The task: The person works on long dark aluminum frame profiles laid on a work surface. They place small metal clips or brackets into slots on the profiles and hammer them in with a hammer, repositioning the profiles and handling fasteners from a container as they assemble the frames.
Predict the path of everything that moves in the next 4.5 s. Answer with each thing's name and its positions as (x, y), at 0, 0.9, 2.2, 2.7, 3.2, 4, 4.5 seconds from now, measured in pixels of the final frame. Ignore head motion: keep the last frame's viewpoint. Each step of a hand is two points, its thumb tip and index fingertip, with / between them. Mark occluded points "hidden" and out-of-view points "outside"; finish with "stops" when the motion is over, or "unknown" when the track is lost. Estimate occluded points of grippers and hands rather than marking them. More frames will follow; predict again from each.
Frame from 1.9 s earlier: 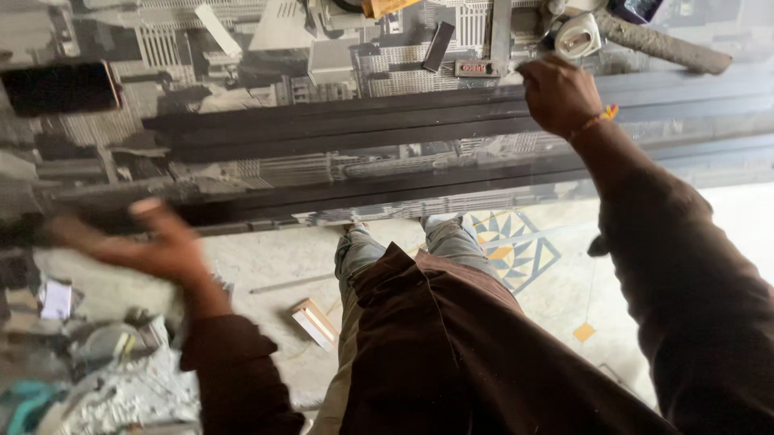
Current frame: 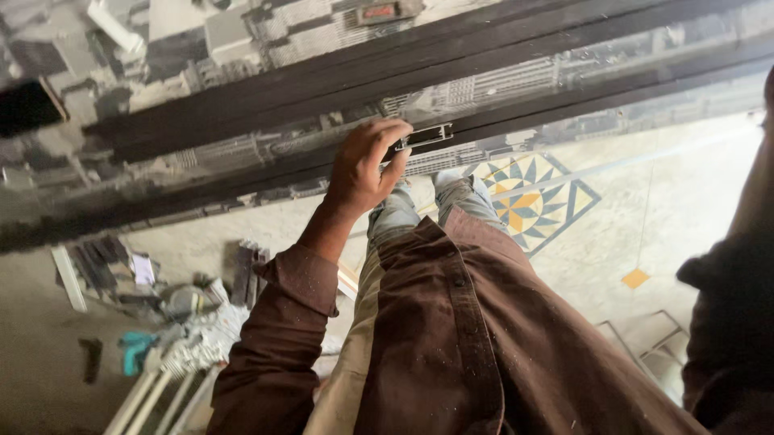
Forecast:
hammer with wooden handle: hidden (599, 225) (488, 189) (452, 182) (521, 212) (525, 221) (518, 214)
left hand: (406, 151)/(405, 130) (406, 149)/(405, 126) (414, 142)/(408, 123) (419, 139)/(415, 119) (419, 140)/(415, 121) (406, 139)/(400, 117) (410, 152)/(406, 132)

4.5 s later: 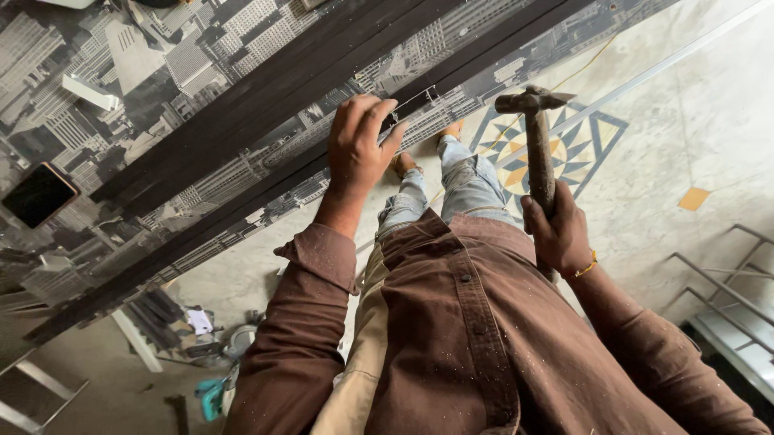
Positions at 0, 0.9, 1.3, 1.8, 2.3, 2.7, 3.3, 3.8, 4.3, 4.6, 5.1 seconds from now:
hammer with wooden handle: (538, 151) (531, 149) (510, 180) (541, 138) (553, 152) (522, 129) (487, 107) (596, 95) (591, 98) (590, 100) (559, 106)
short dark aluminum profile piece: (411, 106) (407, 110) (417, 100) (421, 102) (415, 112) (450, 169) (420, 165) (397, 105) (396, 109) (396, 110) (402, 106)
left hand: (402, 121)/(391, 100) (396, 125)/(384, 108) (407, 120)/(394, 103) (411, 121)/(395, 102) (405, 120)/(394, 107) (465, 181)/(434, 182) (434, 170)/(430, 142) (397, 119)/(383, 90) (392, 121)/(384, 95) (393, 121)/(384, 96) (396, 116)/(387, 91)
right hand: (526, 198)/(536, 198) (527, 193)/(544, 171) (498, 200)/(494, 176) (534, 194)/(548, 180) (537, 200)/(546, 194) (485, 209)/(503, 169) (486, 169)/(504, 139) (553, 152)/(572, 123) (555, 151)/(569, 126) (553, 152)/(571, 127) (546, 156)/(564, 146)

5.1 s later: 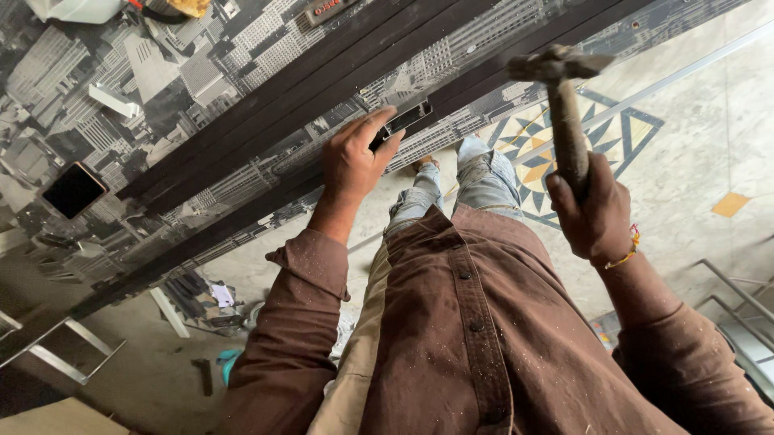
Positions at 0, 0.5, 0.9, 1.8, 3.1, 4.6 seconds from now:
hammer with wooden handle: (567, 127) (529, 183) (539, 143) (551, 168) (567, 158) (481, 167)
left hand: (399, 131)/(390, 107) (406, 122)/(395, 100) (408, 119)/(398, 98) (405, 142)/(394, 122) (401, 142)/(390, 127) (413, 135)/(397, 120)
right hand: (550, 178)/(570, 167) (512, 206)/(534, 177) (537, 194)/(559, 177) (541, 210)/(550, 212) (552, 193)/(558, 193) (504, 204)/(521, 186)

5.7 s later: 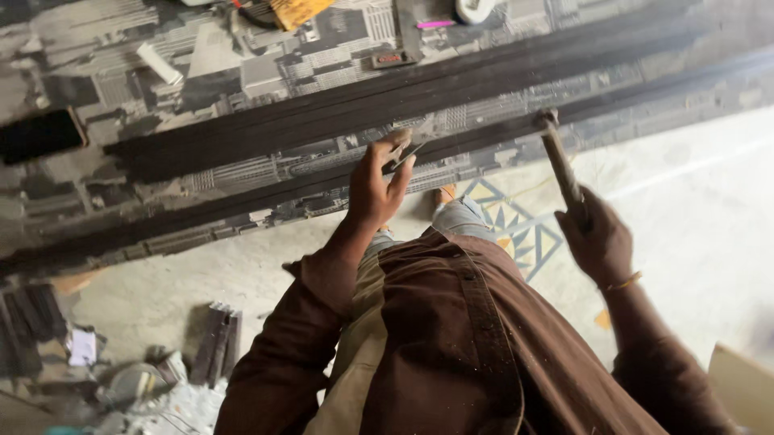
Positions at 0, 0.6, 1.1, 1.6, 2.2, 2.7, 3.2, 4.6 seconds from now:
hammer with wooden handle: (562, 167) (461, 28) (478, 33) stops
short dark aluminum profile piece: (403, 153) (434, 216) (480, 191) (434, 210) hidden hidden hidden hidden
left hand: (412, 160)/(399, 146) (444, 219)/(425, 214) (492, 210)/(466, 173) (444, 214)/(427, 198) (334, 365)/(313, 370) (379, 391)/(388, 384) (321, 379)/(319, 369) (210, 424)/(218, 403)
right hand: (557, 213)/(577, 185) (498, 41)/(478, 14) (503, 168)/(491, 158) (458, 172)/(457, 187) (198, 210)/(222, 218) (212, 347)/(224, 345) outside outside

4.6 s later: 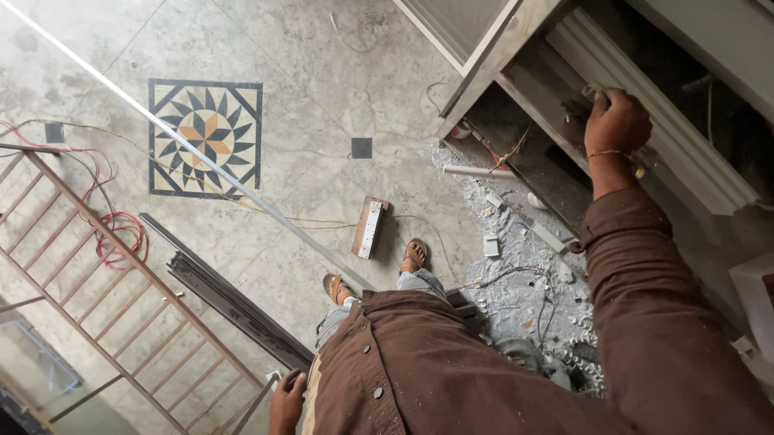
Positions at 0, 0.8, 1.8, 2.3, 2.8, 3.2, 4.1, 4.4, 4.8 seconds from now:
short dark aluminum profile piece: hidden (255, 296) outside outside outside outside outside outside outside
left hand: (304, 365)/(301, 359) (274, 288)/(242, 268) outside outside outside outside outside outside outside
right hand: (600, 94)/(605, 91) (317, 257)/(308, 258) outside outside outside outside outside outside outside

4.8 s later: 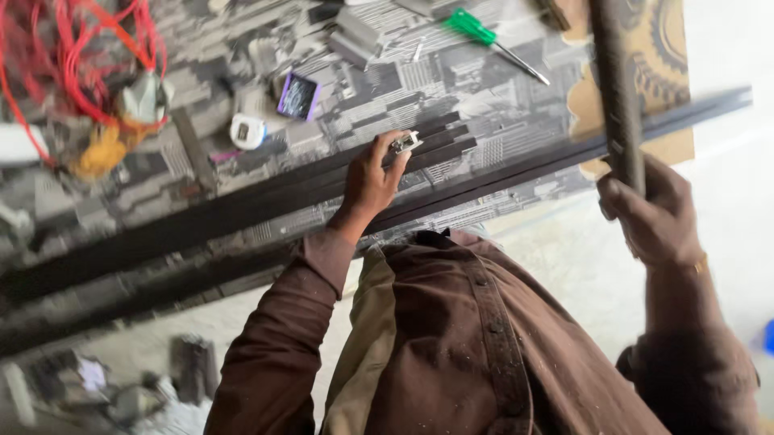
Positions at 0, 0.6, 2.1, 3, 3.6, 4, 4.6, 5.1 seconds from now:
hammer with wooden handle: (617, 85) (666, 274) (519, 210) (499, 165) (481, 166) (518, 198) (525, 213) (519, 219)
short dark aluminum profile piece: (404, 143) (437, 129) (435, 129) (443, 124) (444, 124) (444, 123) (448, 136) (438, 132)
left hand: (408, 154)/(403, 134) (436, 137)/(434, 117) (435, 135)/(433, 118) (442, 130)/(439, 114) (444, 127)/(441, 111) (442, 127)/(439, 110) (445, 145)/(445, 129) (437, 142)/(434, 128)
right hand: (605, 193)/(601, 179) (581, 293)/(583, 291) (509, 265)/(518, 253) (487, 228)/(504, 215) (480, 221)/(497, 208) (498, 251)/(513, 239) (502, 262)/(512, 254) (499, 267)/(509, 258)

